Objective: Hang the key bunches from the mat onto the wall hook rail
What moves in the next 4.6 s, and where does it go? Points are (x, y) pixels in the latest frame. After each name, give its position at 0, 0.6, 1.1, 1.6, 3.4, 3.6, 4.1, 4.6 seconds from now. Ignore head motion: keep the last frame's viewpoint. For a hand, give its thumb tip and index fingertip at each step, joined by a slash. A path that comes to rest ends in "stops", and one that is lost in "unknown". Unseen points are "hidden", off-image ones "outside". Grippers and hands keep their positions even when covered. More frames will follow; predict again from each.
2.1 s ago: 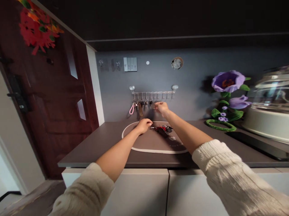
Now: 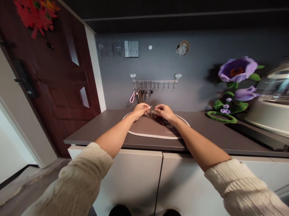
silver key on a ring: (151, 112) (153, 110) (155, 107) (158, 98) hidden (156, 94) stops
left hand: (151, 107)/(149, 108) (155, 107)/(152, 108) (153, 106)/(152, 107) (151, 109)/(151, 111) (149, 108)/(151, 110) (150, 108)/(151, 110) (151, 110)/(152, 110) (153, 112)/(155, 113)
right hand: (155, 109)/(155, 109) (154, 108)/(155, 110) (156, 105)/(158, 107) (160, 94)/(161, 95) unknown

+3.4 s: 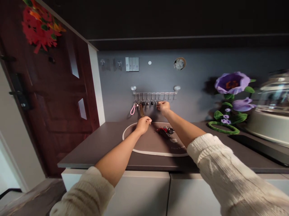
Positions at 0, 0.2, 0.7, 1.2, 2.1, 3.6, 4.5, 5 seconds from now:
key bunch with brown leather strap: (163, 134) (163, 134) (163, 134) (163, 134) (164, 135) (157, 124) (153, 121) (149, 117)
left hand: (151, 120)/(152, 122) (151, 121)/(152, 122) (153, 122)/(153, 122) (155, 125)/(156, 125) (163, 137)/(164, 134) (157, 123)/(158, 121) (152, 115)/(153, 113) (149, 111)/(148, 111)

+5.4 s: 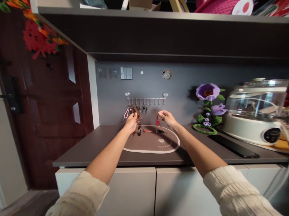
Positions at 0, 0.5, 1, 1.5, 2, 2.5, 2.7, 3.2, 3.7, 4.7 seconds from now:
key bunch with red tag: (158, 121) (155, 109) (152, 108) (151, 110) stops
key bunch with brown leather strap: (138, 119) (138, 118) (139, 119) (139, 119) (138, 118) (136, 118) (135, 118) (136, 118) (144, 117) (151, 127)
left hand: (138, 112)/(138, 114) (137, 112)/(137, 113) (138, 112)/(139, 113) (137, 111)/(138, 112) (136, 110)/(137, 112) (132, 109)/(134, 111) (131, 110)/(134, 111) (131, 111)/(133, 111) (134, 115)/(135, 115) (149, 121)/(149, 120)
right hand: (158, 113)/(159, 114) (155, 103)/(156, 104) (152, 101)/(151, 103) (152, 103)/(151, 106) (152, 106)/(152, 107) (143, 119)/(144, 119) (140, 125)/(140, 123) (142, 122)/(142, 122) (149, 114)/(148, 115) (149, 116)/(149, 115)

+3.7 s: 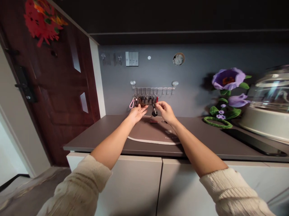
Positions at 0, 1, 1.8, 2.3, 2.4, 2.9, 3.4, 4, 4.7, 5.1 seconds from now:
key bunch with brown leather strap: (151, 107) (159, 117) (154, 114) (160, 107) (162, 105) (164, 101) (163, 102) stops
left hand: (141, 106)/(141, 105) (157, 111)/(157, 111) (153, 108)/(152, 109) (152, 111)/(153, 112) (152, 112)/(153, 113) (151, 113)/(153, 115) (151, 113)/(153, 115) (151, 114)/(152, 116) (154, 117)/(155, 118) (156, 119)/(156, 121)
right hand: (157, 104)/(156, 105) (157, 106)/(157, 105) (156, 107)/(156, 109) (161, 100)/(162, 104) (163, 98)/(164, 101) (165, 94)/(166, 95) (165, 97)/(164, 98) (166, 99)/(166, 99) (167, 115)/(167, 114) (165, 119)/(166, 121)

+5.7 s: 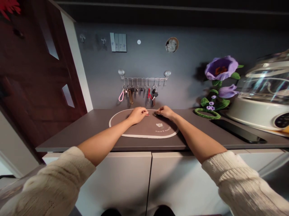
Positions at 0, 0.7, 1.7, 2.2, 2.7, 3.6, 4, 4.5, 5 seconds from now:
black and silver key bunch: (158, 113) (153, 111) (150, 110) (158, 101) (163, 89) (161, 92) stops
left hand: (148, 112)/(148, 115) (149, 112)/(150, 112) (148, 106)/(148, 108) (147, 107)/(148, 108) (143, 106)/(144, 107) (140, 105)/(142, 106) (139, 105)/(140, 106) (140, 112)/(142, 111) (141, 113)/(142, 114)
right hand: (155, 113)/(157, 114) (154, 106)/(156, 106) (152, 107)/(152, 107) (157, 98)/(159, 100) (163, 87)/(162, 86) (161, 90)/(162, 90) (165, 94)/(166, 92) (152, 108)/(152, 106) (149, 112)/(148, 111)

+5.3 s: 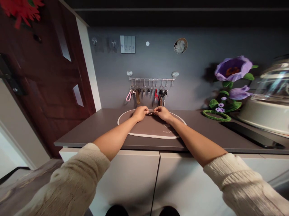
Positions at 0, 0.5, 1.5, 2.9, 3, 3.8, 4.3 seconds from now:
key with orange-red tag: (151, 113) (152, 110) (154, 109) (172, 96) (173, 95) (174, 90) (174, 90)
left hand: (148, 111)/(149, 112) (149, 106)/(150, 106) (151, 105)/(152, 104) (153, 110)/(153, 113) (152, 110)/(153, 112) (145, 116)/(135, 93) (141, 124)/(131, 102)
right hand: (154, 112)/(154, 112) (152, 108)/(152, 108) (155, 105)/(156, 106) unknown

